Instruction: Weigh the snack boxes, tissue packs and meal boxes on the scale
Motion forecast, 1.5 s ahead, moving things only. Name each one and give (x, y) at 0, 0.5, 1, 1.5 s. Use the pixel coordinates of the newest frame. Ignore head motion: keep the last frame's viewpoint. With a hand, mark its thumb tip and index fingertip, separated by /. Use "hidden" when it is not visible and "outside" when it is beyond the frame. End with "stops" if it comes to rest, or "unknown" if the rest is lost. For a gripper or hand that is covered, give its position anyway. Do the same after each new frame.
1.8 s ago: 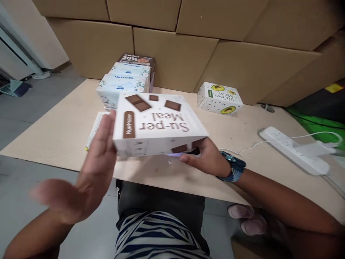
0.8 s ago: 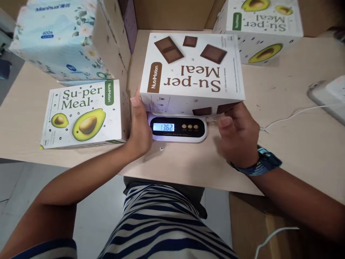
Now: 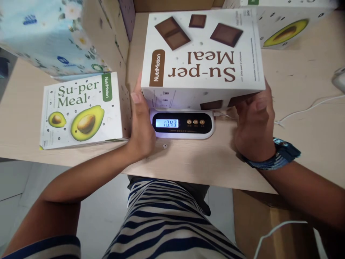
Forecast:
white chocolate Su-per Meal box: (202, 58) (202, 57) (202, 64) (203, 66)
left hand: (132, 87)/(161, 55) (133, 84)/(163, 58) (137, 82)/(160, 49) (132, 85)/(163, 46)

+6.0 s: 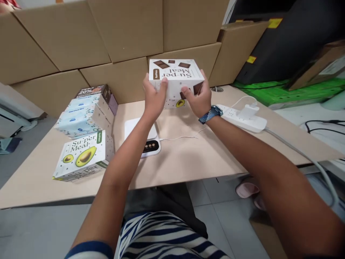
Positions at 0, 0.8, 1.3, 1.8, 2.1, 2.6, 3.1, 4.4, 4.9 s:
white chocolate Su-per Meal box: (175, 78) (175, 84) (174, 83) (173, 92) stops
white avocado Su-per Meal box: (84, 155) (84, 155) (84, 155) (84, 155) (84, 155) (92, 164) (137, 128) (140, 121) (148, 129)
right hand: (182, 86)/(194, 69) (182, 93)/(185, 82) (182, 95)/(186, 85) unknown

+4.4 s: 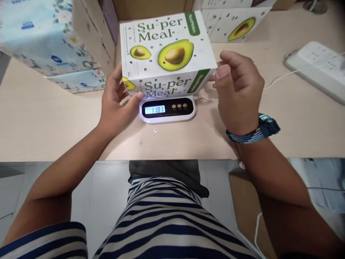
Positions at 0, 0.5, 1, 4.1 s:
white avocado Su-per Meal box: (166, 54) (177, 73) hidden (176, 58)
left hand: (145, 98)/(128, 64) (142, 109)/(132, 63) unknown

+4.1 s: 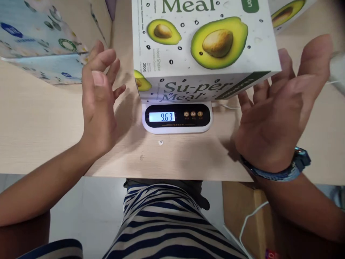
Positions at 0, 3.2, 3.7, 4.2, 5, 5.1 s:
blue floral Manhua tissue pack: (40, 25) (40, 25) (40, 25) hidden (191, 49) (191, 48)

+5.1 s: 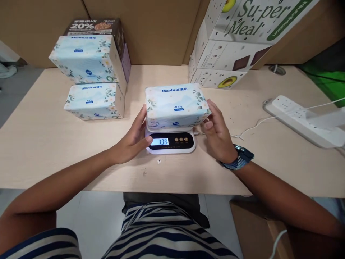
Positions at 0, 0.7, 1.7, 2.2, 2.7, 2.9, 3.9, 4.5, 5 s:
blue floral Manhua tissue pack: (177, 105) (179, 105) (179, 105) (179, 105) (179, 105) (179, 105) (196, 102) (225, 91) (217, 87)
left hand: (156, 142)/(155, 106) (149, 136)/(144, 101) (149, 137)/(149, 106) (148, 142)/(149, 108) (149, 140)/(148, 106) (149, 139)/(148, 107) (183, 144)/(172, 98) (188, 123)/(179, 102) unknown
right hand: (207, 125)/(209, 99) (216, 135)/(239, 98) (218, 130)/(232, 98) (218, 130)/(228, 100) (228, 125)/(242, 100) (226, 125)/(239, 99) (261, 102)/(230, 105) (212, 105)/(210, 88) (207, 80)/(217, 61)

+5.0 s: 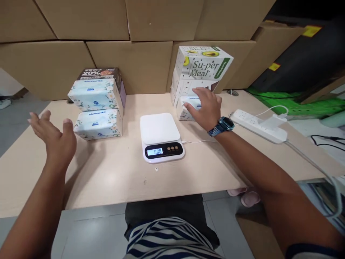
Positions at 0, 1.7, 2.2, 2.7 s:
blue floral Manhua tissue pack: (99, 124) (127, 119) (162, 120) (161, 119)
right hand: (185, 103)/(189, 91) (160, 133)/(148, 116) (181, 132)/(177, 124) (181, 130)/(179, 127)

